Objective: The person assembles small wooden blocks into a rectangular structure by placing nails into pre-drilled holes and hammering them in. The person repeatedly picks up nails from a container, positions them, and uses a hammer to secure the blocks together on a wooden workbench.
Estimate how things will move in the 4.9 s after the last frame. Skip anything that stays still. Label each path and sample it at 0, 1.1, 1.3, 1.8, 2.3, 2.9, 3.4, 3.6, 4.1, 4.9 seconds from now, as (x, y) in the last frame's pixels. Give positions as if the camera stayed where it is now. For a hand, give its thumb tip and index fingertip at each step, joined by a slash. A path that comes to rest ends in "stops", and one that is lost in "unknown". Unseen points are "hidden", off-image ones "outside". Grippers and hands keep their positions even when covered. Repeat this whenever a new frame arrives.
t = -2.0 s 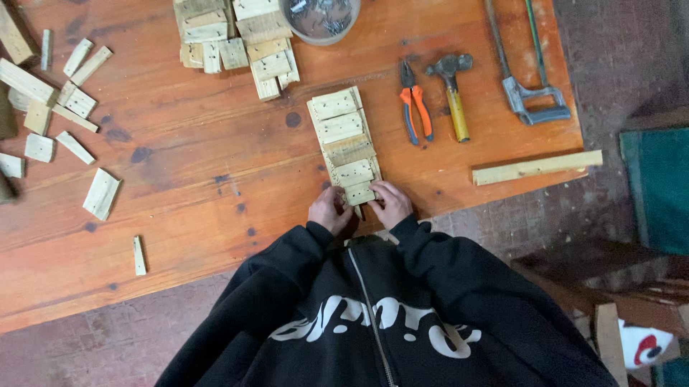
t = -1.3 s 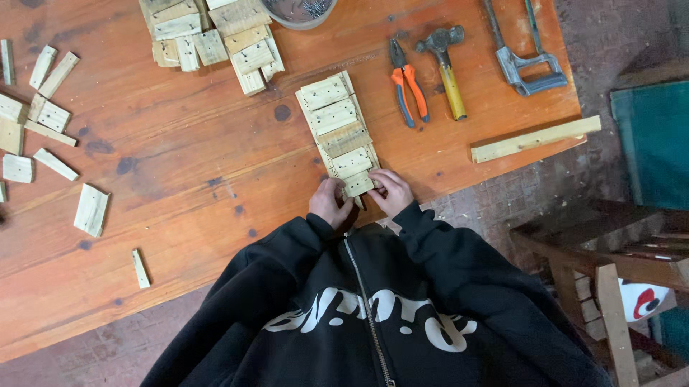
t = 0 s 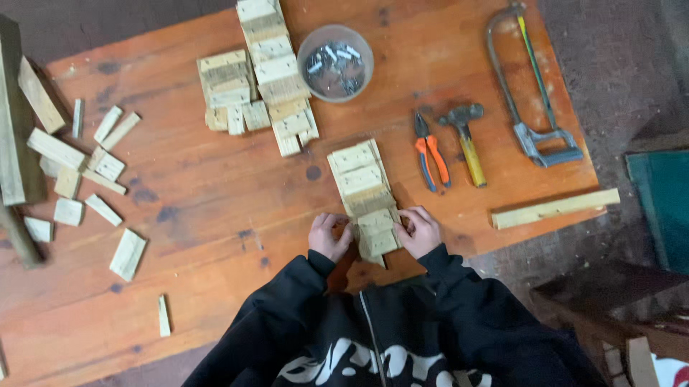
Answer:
small metal nail: hidden hidden hidden hidden hidden hidden (364, 140) (374, 184) (371, 252) hidden
left hand: (350, 227)/(342, 225) (346, 130)/(334, 102) (349, 134)/(337, 106) (350, 137)/(338, 109) (348, 135)/(336, 111) (347, 137)/(336, 113) (366, 146)/(363, 140) (375, 187)/(372, 187) (371, 254)/(365, 251) (387, 265)/(387, 247)
right hand: (397, 223)/(399, 215) (345, 80)/(342, 78) (348, 74)/(340, 65) (346, 83)/(339, 83) (337, 92)/(334, 92) (335, 87)/(337, 89) (371, 149)/(363, 144) (378, 192)/(376, 182) (397, 248)/(395, 240) (391, 239)/(389, 241)

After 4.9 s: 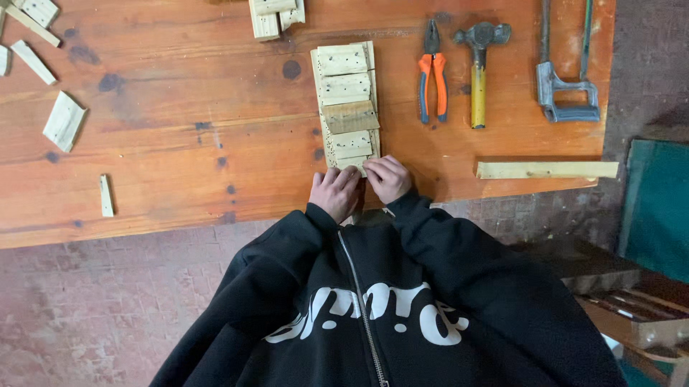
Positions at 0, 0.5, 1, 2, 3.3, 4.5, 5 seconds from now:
hammer with yellow handle: (479, 72) (479, 72) (479, 72) (466, 106) (392, 186) (453, 132) (458, 116)
left hand: (355, 193)/(359, 174) (359, 192)/(362, 176) (410, 173)/(408, 167) (444, 192)/(427, 194) (366, 171)/(364, 172) (428, 185)/(437, 169) (439, 151)/(445, 141)
right hand: (365, 166)/(362, 167) (362, 168)/(361, 169) (427, 150)/(432, 141) (453, 123)/(467, 127) (384, 211)/(396, 212) (449, 148)/(470, 138) (460, 118)/(484, 102)

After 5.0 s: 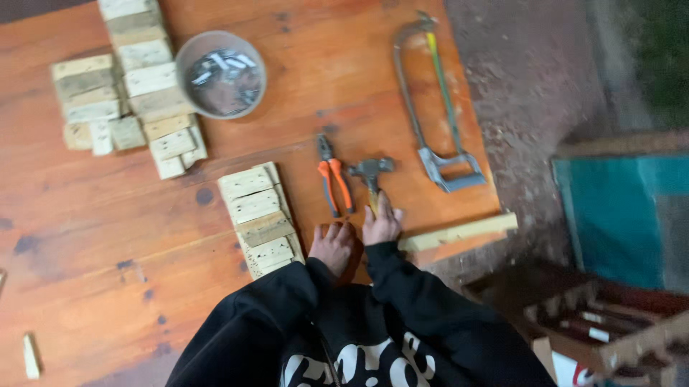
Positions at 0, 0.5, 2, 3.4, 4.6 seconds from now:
hammer with yellow handle: (374, 195) (390, 176) stops
small metal nail: hidden hidden (200, 171) (270, 287) hidden
left hand: (349, 246)/(352, 235) (240, 159)/(219, 130) (215, 180)/(217, 177) (274, 289)/(241, 266) (272, 290)/(242, 268)
right hand: (366, 206)/(380, 191) (265, 151)/(260, 140) (213, 172)/(204, 173) (273, 286)/(270, 286) (262, 289)/(257, 291)

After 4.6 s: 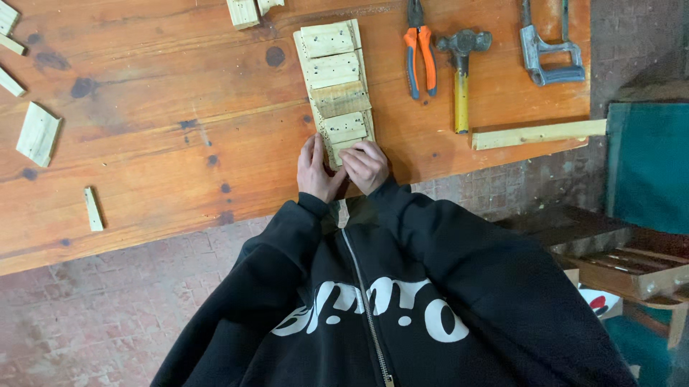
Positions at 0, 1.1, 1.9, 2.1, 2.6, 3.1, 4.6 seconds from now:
hammer with yellow handle: (462, 78) (427, 91) (436, 108) (405, 162) (368, 177) (363, 175) (359, 178)
left hand: (345, 164)/(319, 133) (465, 145)/(474, 119) (373, 163)/(377, 158) (347, 173)/(340, 161) (347, 163)/(347, 160) (349, 163)/(350, 164) (344, 166)/(346, 167)
right hand: (342, 154)/(338, 154) (459, 112)/(479, 93) (446, 120)/(458, 123) (406, 177)/(414, 188) (362, 202)/(368, 207) (362, 196)/(368, 196) (358, 197)/(363, 201)

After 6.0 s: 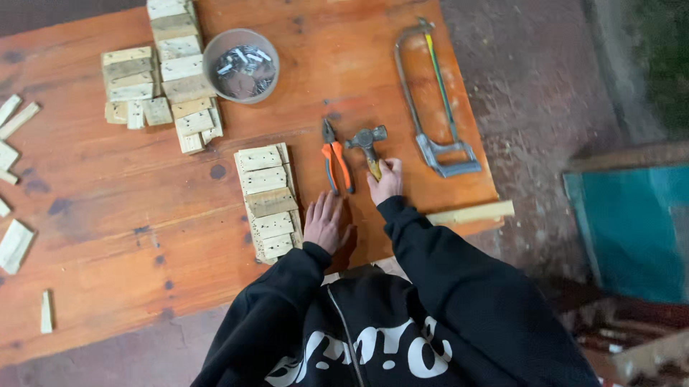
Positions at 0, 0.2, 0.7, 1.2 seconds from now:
left hand: (349, 221)/(342, 199) (349, 219)/(338, 193) (331, 219)/(324, 202) (251, 212)/(250, 209)
right hand: (367, 173)/(378, 159) (367, 162)/(380, 148) (353, 169)/(363, 151) (293, 212)/(295, 193)

